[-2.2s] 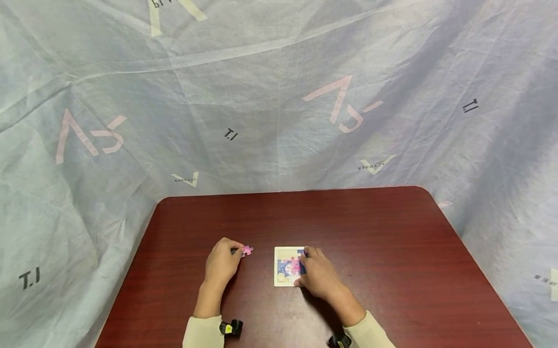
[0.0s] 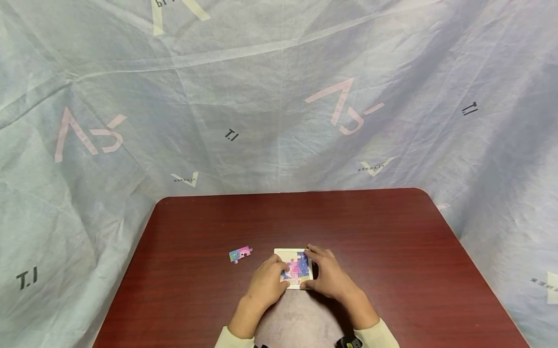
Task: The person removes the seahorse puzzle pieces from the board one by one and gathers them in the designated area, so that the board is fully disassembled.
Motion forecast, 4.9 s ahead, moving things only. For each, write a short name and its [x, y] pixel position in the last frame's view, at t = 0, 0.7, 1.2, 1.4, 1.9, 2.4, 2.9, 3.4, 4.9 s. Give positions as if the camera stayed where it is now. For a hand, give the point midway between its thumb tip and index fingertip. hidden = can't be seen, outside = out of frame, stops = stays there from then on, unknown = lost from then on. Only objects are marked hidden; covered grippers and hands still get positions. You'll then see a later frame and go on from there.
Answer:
left hand: [291, 277] [299, 266] [301, 262] [301, 261] [302, 260] [303, 260] [306, 260] [304, 261] [301, 257]

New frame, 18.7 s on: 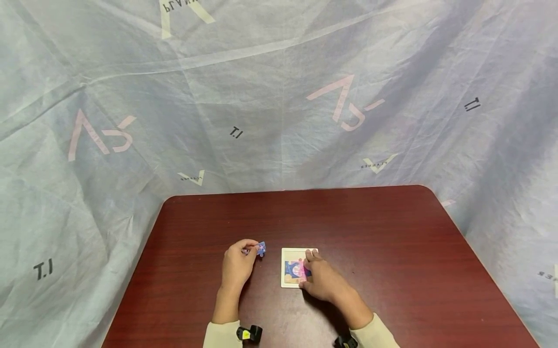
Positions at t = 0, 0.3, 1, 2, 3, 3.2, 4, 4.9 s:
left hand: [261, 246] [259, 244] [258, 239] [259, 243] [258, 243] [257, 242] [270, 247] [287, 265]

